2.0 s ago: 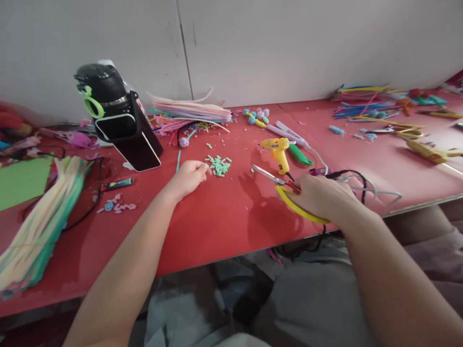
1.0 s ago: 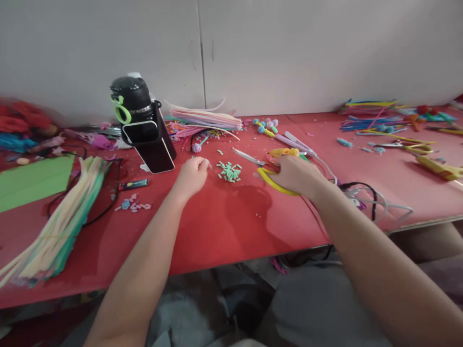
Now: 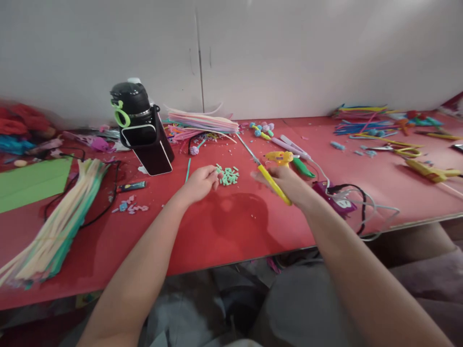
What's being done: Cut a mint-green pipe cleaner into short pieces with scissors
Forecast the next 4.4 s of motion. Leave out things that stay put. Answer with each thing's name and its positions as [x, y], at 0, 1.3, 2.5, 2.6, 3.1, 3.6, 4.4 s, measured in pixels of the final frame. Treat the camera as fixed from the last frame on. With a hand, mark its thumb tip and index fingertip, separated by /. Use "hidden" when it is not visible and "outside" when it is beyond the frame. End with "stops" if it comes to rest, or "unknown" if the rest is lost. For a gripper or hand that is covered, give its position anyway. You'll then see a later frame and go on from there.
scissors with yellow and red handles: [260, 166] [246, 178] [244, 190] [242, 188] [242, 187] [241, 187] [255, 167]
mint-green pipe cleaner length: [218, 171] [208, 155] [222, 171] [224, 173] [224, 176] [222, 176] [233, 178]
left hand: [218, 173]/[218, 182] [209, 158]/[210, 168] [226, 172]/[224, 183] [226, 174]/[223, 183] [223, 175]/[223, 181] [223, 174]/[222, 182] [240, 181]/[240, 180]
right hand: [249, 176]/[264, 186] [237, 189]/[260, 194] [248, 201]/[257, 212] [248, 200]/[257, 212] [252, 206]/[258, 214] [249, 204]/[258, 212] [235, 182]/[249, 186]

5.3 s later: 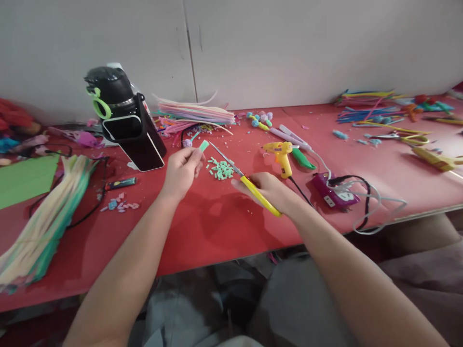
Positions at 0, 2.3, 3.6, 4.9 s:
scissors with yellow and red handles: [241, 175] [232, 183] [259, 149] [235, 183]
mint-green pipe cleaner length: [203, 147] [216, 168] [230, 172] [215, 160]
left hand: [203, 151]/[204, 163] [218, 166]/[212, 175] [230, 174]/[224, 184] [215, 162]/[210, 173]
right hand: [232, 187]/[257, 191] [232, 191]/[237, 188] [236, 170]/[248, 174] [225, 192]/[250, 204]

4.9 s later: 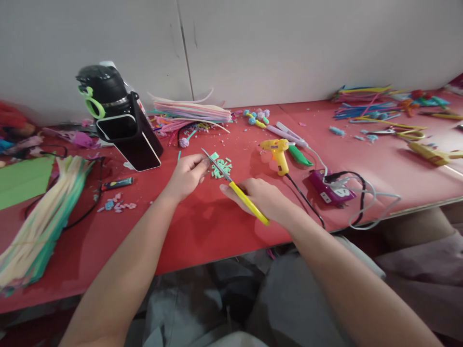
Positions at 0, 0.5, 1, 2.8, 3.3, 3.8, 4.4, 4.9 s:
scissors with yellow and red handles: [231, 181] [233, 179] [231, 181] [243, 177] [256, 167] [261, 169] [246, 163] [251, 167]
mint-green pipe cleaner length: [211, 159] [216, 166] [213, 170] hidden hidden hidden hidden hidden
short mint-green pipe cleaner piece: hidden hidden hidden hidden hidden hidden [208, 155] [195, 152]
left hand: [211, 160]/[206, 172] [217, 169]/[213, 175] [212, 167]/[212, 176] [190, 166]/[198, 157] [221, 163]/[219, 156] unknown
right hand: [221, 191]/[246, 202] [230, 190]/[247, 209] [228, 191]/[244, 203] [241, 183]/[256, 188] [254, 176]/[272, 184] [259, 178]/[274, 183] [243, 174]/[260, 179] [247, 173]/[261, 170]

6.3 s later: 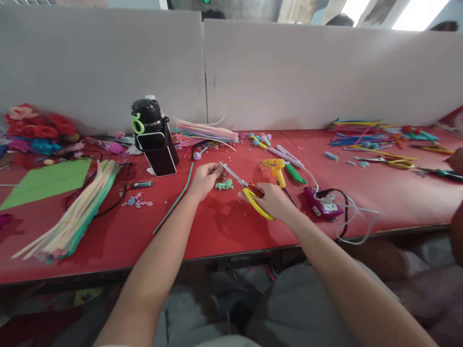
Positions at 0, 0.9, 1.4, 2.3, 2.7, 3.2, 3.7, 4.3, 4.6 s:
scissors with yellow and red handles: [245, 186] [257, 172] [258, 167] [268, 164] [270, 164] [278, 163] [278, 161] stops
short mint-green pipe cleaner piece: [224, 167] [229, 172] [239, 185] [246, 186] [249, 185] [256, 182] [256, 180] stops
left hand: [227, 165]/[225, 173] [232, 170]/[227, 180] [245, 190]/[239, 196] [245, 223]/[234, 224] [240, 199]/[243, 192] [235, 194]/[245, 192] [241, 219]/[255, 212] [265, 259]/[284, 246] [251, 264]/[266, 247]
right hand: [241, 194]/[259, 201] [244, 181]/[253, 190] [235, 181]/[247, 188] [244, 183]/[258, 181] [247, 182]/[262, 180] [255, 178]/[269, 179] [255, 176]/[269, 176] stops

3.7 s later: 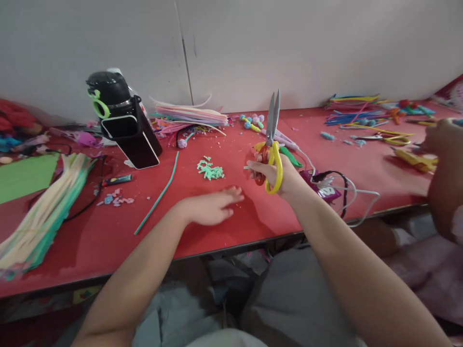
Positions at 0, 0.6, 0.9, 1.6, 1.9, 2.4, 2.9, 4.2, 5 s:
scissors with yellow and red handles: [270, 144] [269, 142] [270, 140] [248, 153] [245, 172] [245, 189] stops
short mint-green pipe cleaner piece: [246, 168] [244, 166] [245, 165] [226, 172] [204, 176] [200, 180] [203, 179] stops
left hand: [231, 213]/[247, 203] [259, 256]/[279, 239] [242, 267]/[259, 243] [229, 172]/[223, 180] [205, 174]/[201, 186] [198, 177]/[196, 187] [200, 179]/[200, 185] stops
right hand: [244, 163]/[260, 161] [244, 161]/[259, 159] [243, 162]/[260, 160] [222, 168]/[239, 172] [235, 186]/[257, 185] [238, 200]/[257, 198] [236, 200]/[258, 197] [238, 199]/[261, 195] [236, 198]/[261, 194]

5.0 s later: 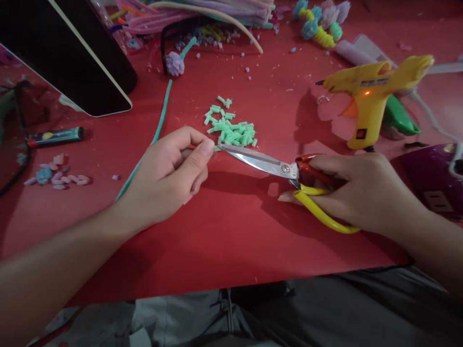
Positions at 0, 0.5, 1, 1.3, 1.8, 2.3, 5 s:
short mint-green pipe cleaner piece: [216, 148] [217, 148] [217, 149] [216, 149] [215, 149] [215, 150] [196, 208]
left hand: [215, 144]/[207, 164] [216, 143]/[206, 164] [215, 144]/[206, 166] [213, 144]/[207, 167] [209, 145]/[202, 170] [208, 146]/[204, 170] [182, 199]/[189, 231]
right hand: [282, 192]/[335, 189] [283, 197]/[329, 190] [283, 194]/[337, 189] [282, 192]/[333, 188] [282, 196]/[335, 188] [280, 194]/[327, 190] [300, 171]/[304, 178]

